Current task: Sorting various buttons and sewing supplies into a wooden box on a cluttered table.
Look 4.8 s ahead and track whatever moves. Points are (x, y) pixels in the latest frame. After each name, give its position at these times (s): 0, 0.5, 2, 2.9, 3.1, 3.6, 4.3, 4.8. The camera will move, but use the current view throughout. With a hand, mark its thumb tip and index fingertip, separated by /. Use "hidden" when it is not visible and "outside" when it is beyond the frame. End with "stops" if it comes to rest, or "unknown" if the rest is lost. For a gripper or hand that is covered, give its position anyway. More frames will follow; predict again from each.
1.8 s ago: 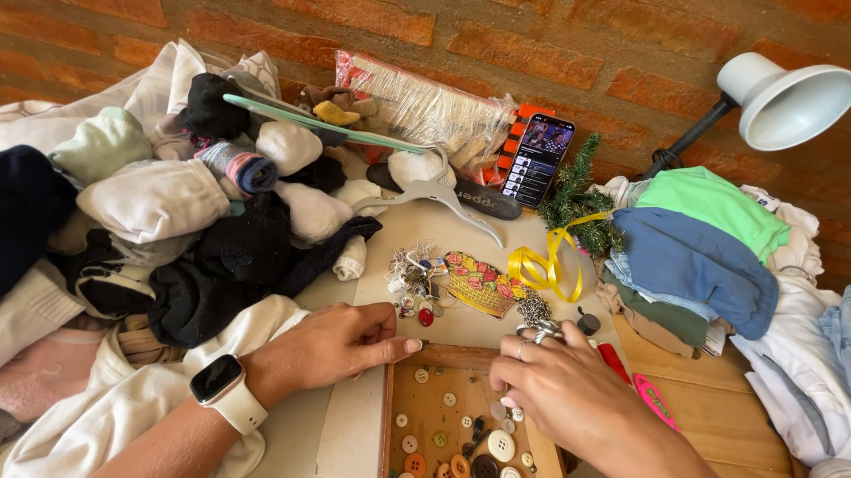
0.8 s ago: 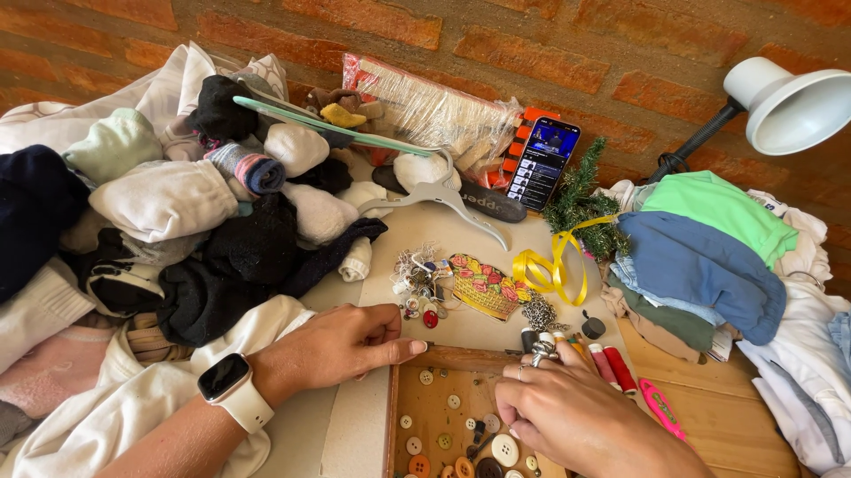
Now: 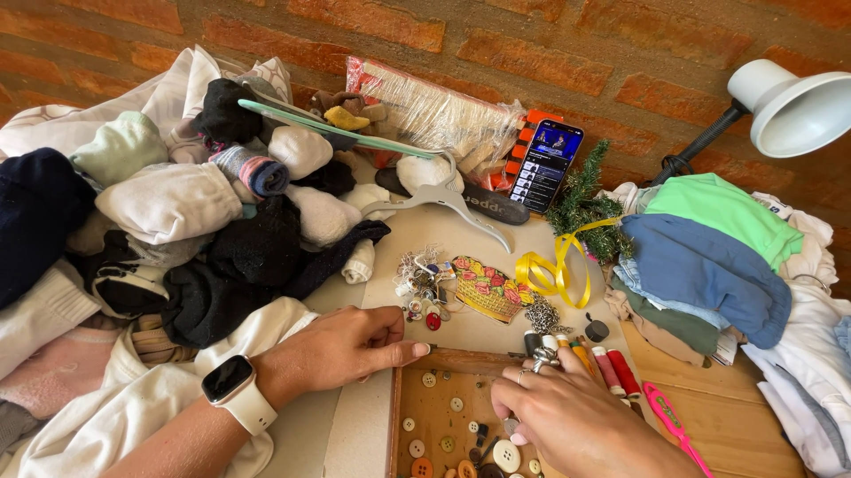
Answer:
translucent grey button: (512, 426) (525, 433) (528, 433) hidden hidden hidden hidden hidden
right hand: (526, 434)/(515, 425) (549, 430)/(517, 423) (541, 450)/(541, 436) (531, 443)/(534, 419) (531, 434)/(533, 424) (447, 299)/(450, 293) outside (483, 458)/(487, 446)

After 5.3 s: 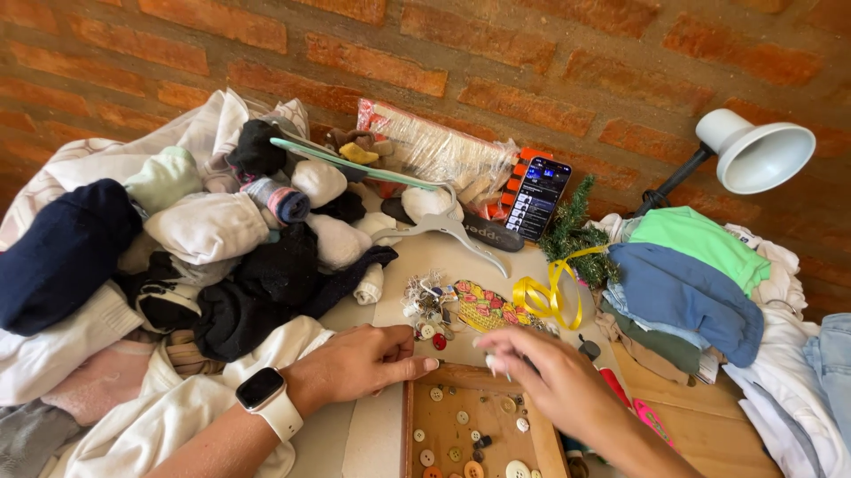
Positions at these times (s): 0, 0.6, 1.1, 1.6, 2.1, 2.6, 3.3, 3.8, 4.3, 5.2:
small black cylindrical piece: (483, 442) (483, 442) (483, 442) (482, 435) (496, 433) (511, 432) hidden hidden hidden hidden
small dark button: hidden hidden hidden hidden (478, 455) (478, 455) (478, 455) (478, 455) (478, 455) (468, 330)
right hand: (499, 358)/(478, 346) (527, 371)/(498, 348) (489, 442)/(482, 421) (491, 435)/(494, 437) (513, 431)/(518, 429) (509, 442)/(518, 435) (507, 284)/(487, 260) (477, 411)/(460, 405) (479, 420)/(458, 417) (494, 377)/(492, 374)

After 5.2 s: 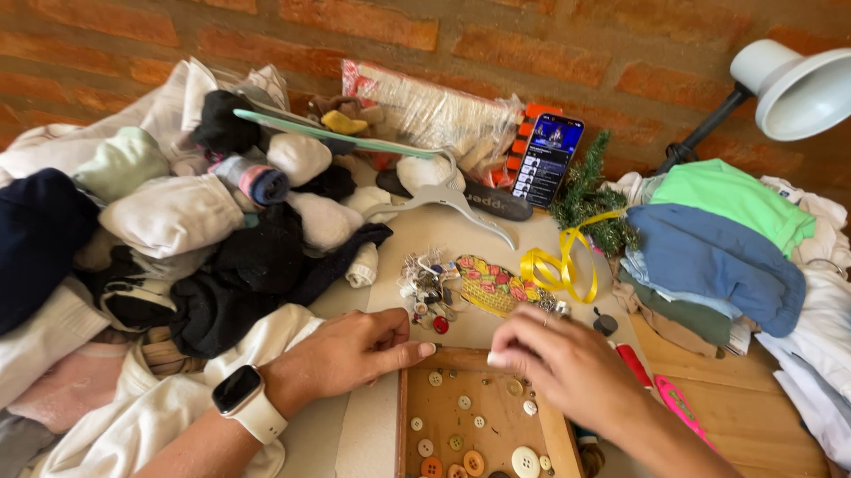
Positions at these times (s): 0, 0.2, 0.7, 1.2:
small dark button: (467, 308) (464, 284) hidden hidden
right hand: (496, 358)/(494, 354) (473, 291)/(470, 286) (497, 368)/(481, 357) (476, 409)/(487, 406)

